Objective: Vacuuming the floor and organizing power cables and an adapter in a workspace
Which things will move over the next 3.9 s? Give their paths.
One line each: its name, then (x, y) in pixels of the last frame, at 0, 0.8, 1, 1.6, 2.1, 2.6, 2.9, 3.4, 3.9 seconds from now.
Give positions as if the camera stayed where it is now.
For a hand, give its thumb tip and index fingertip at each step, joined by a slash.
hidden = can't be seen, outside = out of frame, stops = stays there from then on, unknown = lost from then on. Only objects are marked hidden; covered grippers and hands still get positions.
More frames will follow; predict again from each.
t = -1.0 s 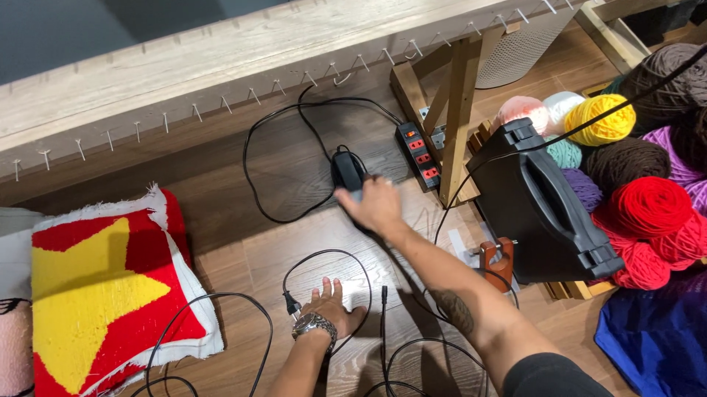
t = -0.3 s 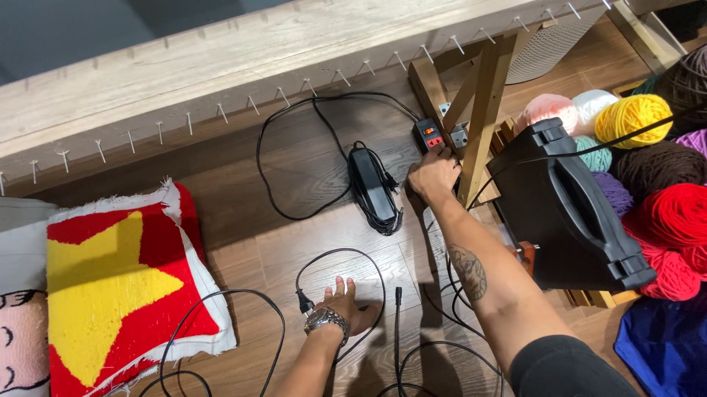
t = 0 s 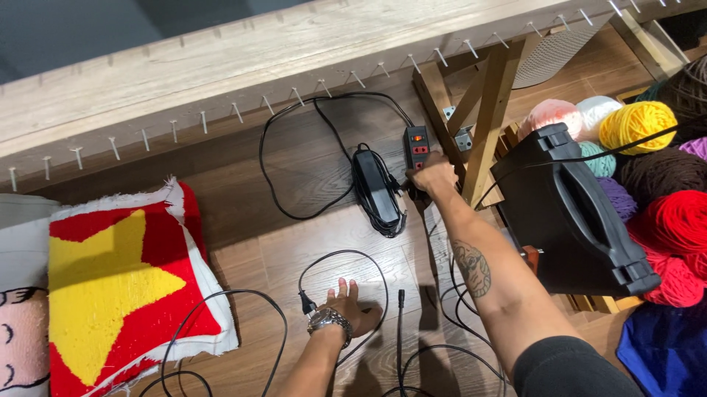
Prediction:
black power strip with red sockets: (420, 159) (322, 219) (322, 219) (322, 219) (322, 219) (398, 166) (399, 163) (408, 177) (408, 177)
black power adapter with bundled cord: (378, 190) (378, 190) (372, 191) (420, 148) (433, 152) stops
looped black cable with barrel connector: (435, 348) (435, 348) (435, 348) (435, 348) (435, 348) (435, 348) (435, 348) (435, 348) (465, 369)
left hand: (380, 311)/(355, 284) (373, 315)/(353, 284) (376, 316)/(354, 285) (374, 312)/(363, 298) (370, 311)/(361, 300) (376, 313)/(359, 290) (383, 309)/(354, 279) (437, 372)/(404, 321) (404, 375)/(417, 365)
right hand: (410, 172)/(432, 169) (321, 217)/(349, 203) (357, 206)/(396, 162) (414, 168)/(441, 141) (307, 225)/(345, 215) (393, 188)/(408, 181) (396, 192)/(410, 160) (521, 299)/(525, 303) outside/(505, 387)

